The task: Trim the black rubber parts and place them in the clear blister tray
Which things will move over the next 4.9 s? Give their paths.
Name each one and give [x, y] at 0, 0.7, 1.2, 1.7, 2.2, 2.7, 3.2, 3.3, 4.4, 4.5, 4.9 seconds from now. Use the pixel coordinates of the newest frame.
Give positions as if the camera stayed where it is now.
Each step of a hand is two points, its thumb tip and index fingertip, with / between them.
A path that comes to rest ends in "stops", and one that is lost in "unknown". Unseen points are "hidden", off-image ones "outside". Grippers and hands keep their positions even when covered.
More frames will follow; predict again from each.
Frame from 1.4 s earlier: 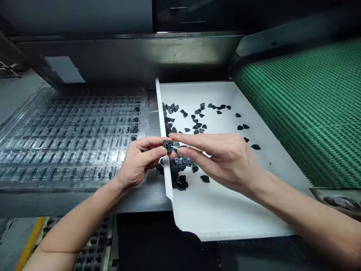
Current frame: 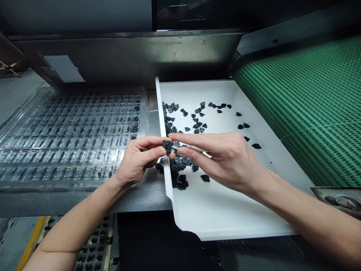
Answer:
small trimming knife: [186, 147] [195, 145] [192, 150] [191, 153] [213, 146] [207, 148] [214, 157] [214, 155] [219, 139] [218, 140] [211, 132]
black rubber part: [167, 146] [173, 154] [129, 97] hidden hidden hidden hidden hidden hidden hidden hidden
black rubber part: hidden hidden hidden hidden [169, 136] [177, 146] [189, 139] [188, 137] [186, 146] [186, 147] [183, 143]
left hand: [167, 148]/[170, 140] [175, 157]/[179, 150] [131, 99]/[131, 97] [143, 97]/[139, 93] [178, 92]/[199, 109] [190, 102]/[197, 101] [189, 141]/[199, 132] [192, 146]/[198, 130] [176, 142]/[192, 154] [177, 144]/[192, 155] [185, 151]/[191, 136]
right hand: [182, 148]/[173, 136] [183, 146]/[177, 127] [189, 148]/[172, 137] [188, 150]/[171, 139] [191, 143]/[182, 132] [186, 145]/[179, 141] [199, 140]/[195, 146] [203, 139]/[193, 145] [188, 146]/[186, 143] [188, 147]/[190, 144] [183, 147]/[189, 143]

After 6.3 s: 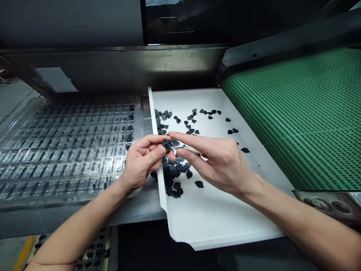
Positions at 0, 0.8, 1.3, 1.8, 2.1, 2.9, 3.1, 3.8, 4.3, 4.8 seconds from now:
small trimming knife: [192, 150] [191, 150] [190, 148] [190, 148] [190, 149] [196, 154] [198, 155] [183, 172] [176, 175] [163, 173]
black rubber part: [167, 145] [167, 144] [167, 146] [167, 146] [167, 147] [172, 150] [155, 139] [127, 106] hidden hidden
left hand: [166, 148]/[170, 139] [164, 146]/[170, 139] [165, 146]/[172, 139] [166, 148]/[172, 140] [166, 149]/[171, 141] [171, 156]/[182, 142] [157, 142]/[166, 133] [127, 103]/[128, 103] [136, 93]/[132, 94] [143, 105]/[147, 101]

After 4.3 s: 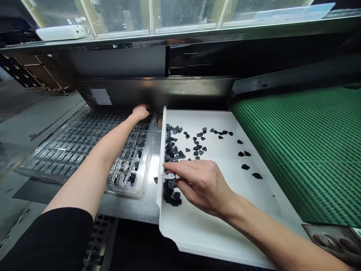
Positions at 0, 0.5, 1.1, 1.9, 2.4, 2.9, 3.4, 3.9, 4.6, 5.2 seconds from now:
small trimming knife: [174, 176] [164, 173] [184, 163] [194, 156] [190, 156] [196, 152] [189, 158] [183, 161] [182, 162] [178, 159]
black rubber part: hidden [147, 125] [155, 135] [173, 156] [173, 158] [177, 161] [162, 152] [166, 155] [166, 156] [165, 157]
left hand: [154, 109]/[151, 109] [157, 118]/[161, 116] [180, 145]/[187, 131] [169, 147]/[177, 140] [173, 163]/[177, 153] [166, 167]/[183, 156] [159, 151]/[168, 149] [164, 152]/[168, 151] stops
right hand: [182, 173]/[167, 171] [173, 170]/[163, 166] [186, 163]/[172, 154] [175, 157]/[177, 157] [171, 155]/[175, 160] [179, 161]/[178, 162] [178, 160]/[179, 164] [176, 161]/[172, 150] [176, 161]/[172, 150] [179, 161]/[171, 152]

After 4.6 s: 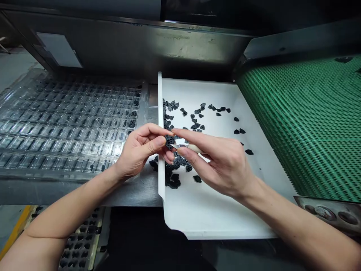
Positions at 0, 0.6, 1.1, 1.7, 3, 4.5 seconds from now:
small trimming knife: [191, 148] [185, 144] [196, 146] [183, 150] [192, 144] [169, 172]
black rubber part: [170, 141] [169, 143] [167, 140] [168, 144] [159, 135] hidden
left hand: [167, 136]/[171, 136] [166, 138]/[171, 138] [165, 136]/[170, 136] [166, 138]/[171, 138] [160, 132]/[165, 129] [138, 73]/[136, 68]
right hand: [182, 147]/[177, 132] [186, 146]/[176, 134] [187, 143]/[180, 124] [180, 149]/[171, 137] [186, 142]/[178, 133] [170, 176]/[161, 162]

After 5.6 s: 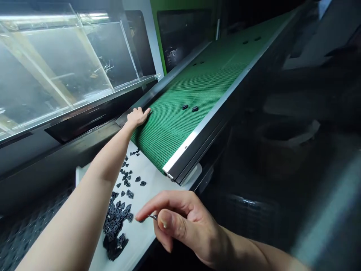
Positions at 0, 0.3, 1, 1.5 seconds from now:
small trimming knife: [155, 218] [195, 191] [191, 104] [196, 104]
left hand: [149, 109]/[142, 111] [145, 111]/[143, 112] [143, 122]/[145, 120] [123, 122]/[124, 124]
right hand: [157, 224]/[133, 217] [199, 194]/[173, 189] [191, 113]/[190, 109] [191, 114]/[195, 110]

